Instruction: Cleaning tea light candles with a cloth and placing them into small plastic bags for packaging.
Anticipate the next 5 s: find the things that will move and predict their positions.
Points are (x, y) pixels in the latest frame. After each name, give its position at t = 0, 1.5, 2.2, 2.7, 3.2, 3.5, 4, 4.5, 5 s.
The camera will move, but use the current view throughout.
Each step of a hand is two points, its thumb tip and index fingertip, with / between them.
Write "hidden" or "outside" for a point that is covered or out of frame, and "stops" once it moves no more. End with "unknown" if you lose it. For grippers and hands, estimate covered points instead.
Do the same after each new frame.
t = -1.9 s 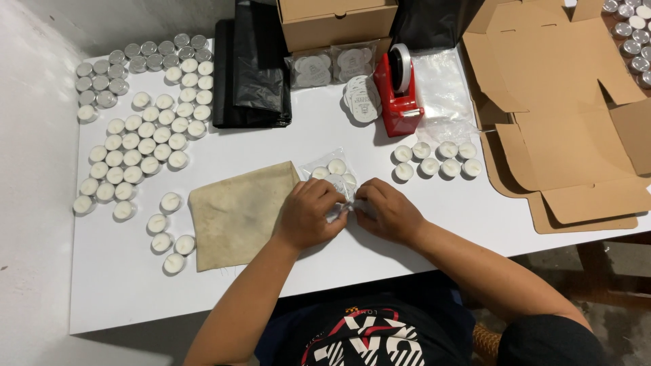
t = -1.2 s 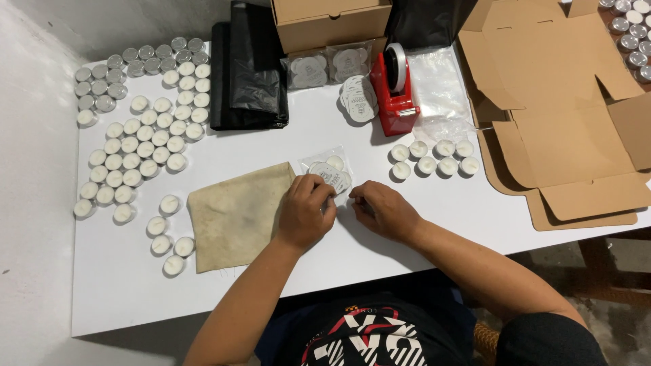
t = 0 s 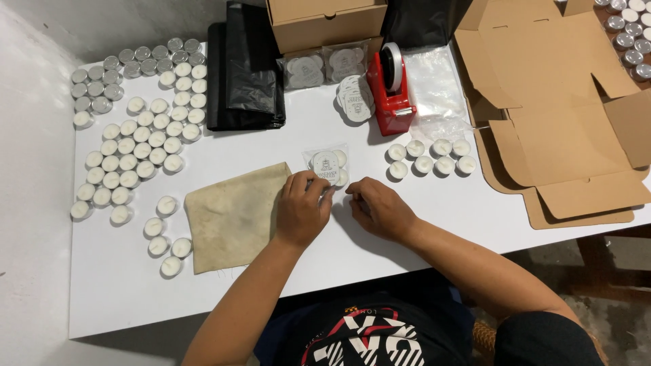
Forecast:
clear packet of tea lights with label: (328, 170) (338, 194) (338, 203) (336, 208) (339, 206) (342, 211) (345, 216) stops
left hand: (330, 191)/(326, 189) (323, 201)/(323, 202) (329, 191)/(334, 188) (332, 196)/(332, 191) (332, 191)/(330, 182) (326, 199)/(328, 194) (329, 204)/(337, 192) (334, 216)/(332, 218) (345, 239)/(337, 221)
right hand: (355, 204)/(351, 194) (351, 199)/(347, 198) (361, 183)/(361, 169) (355, 191)/(355, 179) (357, 190)/(359, 182) (362, 191)/(361, 187) (365, 194)/(359, 193) (364, 213)/(361, 210) (362, 217)/(362, 213)

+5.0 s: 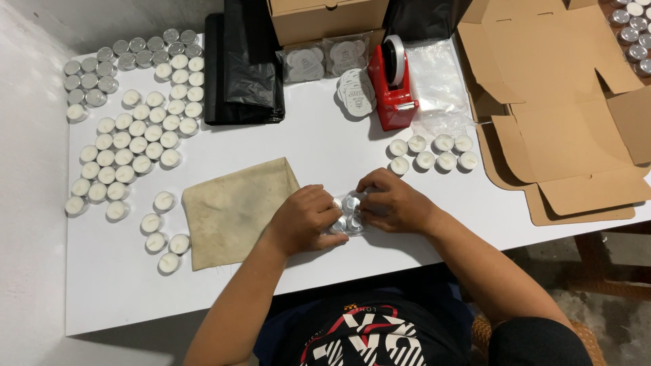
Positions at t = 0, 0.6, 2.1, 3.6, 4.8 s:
clear packet of tea lights with label: (347, 215) (350, 214) (350, 216) (341, 202) (330, 184)
left hand: (347, 235)/(338, 216) (349, 235)/(344, 216) (350, 233)/(345, 215) (348, 220)/(332, 213) (281, 167)/(278, 182)
right hand: (364, 213)/(363, 209) (373, 184)/(368, 175) (409, 121)/(412, 122) (351, 194)/(353, 184) (334, 197)/(327, 180)

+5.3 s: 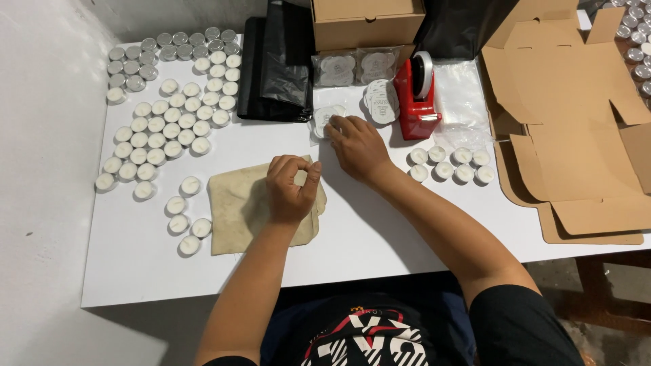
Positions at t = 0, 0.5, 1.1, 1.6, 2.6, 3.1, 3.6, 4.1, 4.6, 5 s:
small clear plastic bag: hidden hidden hidden hidden (462, 106) (463, 113) (490, 126) (366, 201) (356, 190) (354, 196)
left hand: (317, 161)/(312, 175) (326, 164)/(316, 175) (348, 195)/(338, 186) (348, 192)/(339, 184) (349, 192)/(339, 185) (348, 193)/(339, 185) (347, 194)/(337, 189) (365, 212)/(360, 178) (347, 185)/(341, 171) (341, 175)/(329, 157)
right hand: (334, 142)/(328, 128) (331, 140)/(329, 118) (444, 127)/(445, 126) (473, 150)/(470, 112) (474, 127)/(468, 117) (471, 127)/(471, 128) (521, 114)/(521, 118) (400, 152)/(394, 153) (392, 164)/(384, 161) (381, 191)/(369, 179)

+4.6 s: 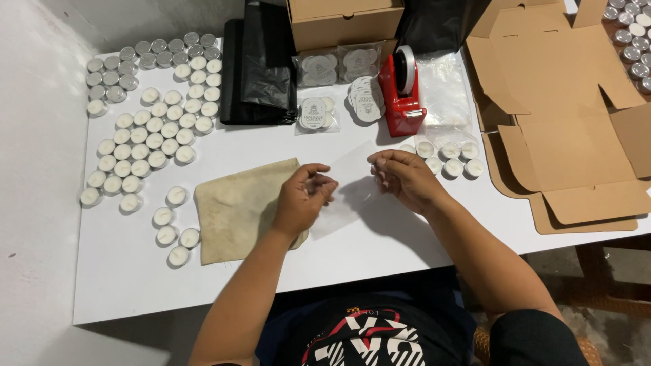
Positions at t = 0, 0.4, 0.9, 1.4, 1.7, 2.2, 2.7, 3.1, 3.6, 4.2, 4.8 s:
small clear plastic bag: (344, 190) (341, 197) (335, 168) (334, 170) (347, 172) (352, 172) (347, 171) (347, 169) (337, 168) stops
white tea light candle: (408, 170) (408, 170) (408, 170) (404, 170) (402, 181) (366, 213) (353, 215) (356, 213) (365, 200) (366, 197) (331, 161)
left hand: (334, 186)/(328, 171) (327, 176)/(314, 159) (344, 197)/(344, 190) (338, 193)/(335, 195) (342, 201)/(346, 204) (356, 205)/(359, 193) (349, 203)/(355, 188) (350, 199)/(351, 190) (352, 202)/(356, 200) (349, 199)/(357, 203) (347, 199)/(354, 203)
right hand: (379, 162)/(371, 160) (369, 190)/(356, 178) (361, 187)/(358, 181) (407, 174)/(405, 161) (407, 188)/(403, 178) (366, 221)/(364, 209) (354, 222)/(351, 211) (357, 223)/(353, 211) (367, 206)/(369, 201) (371, 210)/(373, 200) (399, 183)/(396, 160)

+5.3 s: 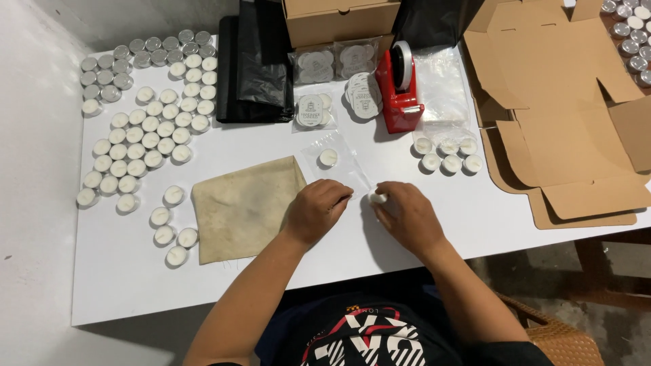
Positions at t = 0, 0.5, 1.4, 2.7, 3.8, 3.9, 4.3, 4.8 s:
white tea light candle: (328, 159) (323, 158) (323, 165) (316, 167) (322, 172) stops
white tea light candle: (378, 198) (364, 197) (363, 194) (330, 155) stops
white tea light candle: (430, 162) (430, 162) (430, 162) (365, 202) (341, 173) stops
white tea light candle: (422, 146) (422, 146) (422, 146) (422, 146) (421, 145) (410, 156) (378, 207) (358, 201)
left hand: (346, 196)/(350, 194) (345, 195)/(350, 194) (348, 199)/(355, 201) (348, 200)/(352, 196) (350, 204)/(356, 205) stops
right hand: (378, 206)/(377, 192) (368, 206)/(369, 195) (366, 206)/(368, 191) (368, 214)/(367, 204) (419, 178)/(415, 154) (411, 184)/(406, 163) (376, 217)/(379, 205) (371, 214)/(365, 197)

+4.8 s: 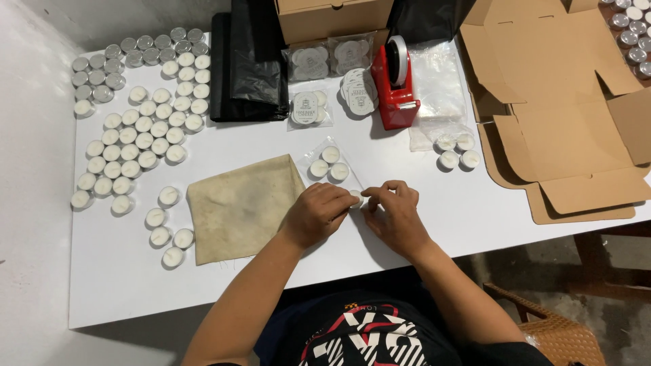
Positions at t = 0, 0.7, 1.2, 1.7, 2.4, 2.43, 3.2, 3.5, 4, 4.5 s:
small clear plastic bag: (330, 171) (331, 171) (327, 169) (330, 171) (324, 165) (325, 165) (316, 161) (316, 161) (314, 162) (323, 160)
white tea light candle: (318, 169) (316, 164) (314, 162) (315, 161) (315, 161) (315, 161) (300, 162) (299, 163) (297, 162) (311, 154)
white tea light candle: (331, 154) (332, 151) (331, 152) (331, 152) (331, 151) (331, 151) (312, 147) (311, 147) (306, 148) (326, 141)
white tea light candle: (339, 171) (342, 167) (340, 168) (340, 169) (339, 168) (339, 168) (325, 159) (325, 159) (321, 157) hidden
white tea light candle: (355, 199) (324, 177) (323, 176) (323, 174) (323, 172) (323, 172) (314, 170) (314, 171) hidden hidden
white printed paper label: (359, 98) (359, 98) (354, 91) (354, 94) (355, 203) (356, 208) (347, 189) (343, 187) (327, 171) (330, 159)
left hand: (349, 201)/(356, 201) (349, 203)/(354, 205) (341, 200)/(350, 199) (333, 197)/(341, 196) (334, 195)/(334, 192) (334, 194)/(333, 192) (337, 187)/(335, 189) (338, 186)/(335, 187) (338, 187)/(337, 187) (340, 193)/(340, 193)
right hand: (369, 212)/(363, 195) (371, 210)/(365, 196) (370, 123)/(360, 102) (366, 121)/(358, 115) (358, 201)/(355, 187) (358, 205)/(355, 190) (347, 182)/(352, 178) (352, 189)/(349, 177) (346, 193)/(345, 176) (351, 178)/(349, 162)

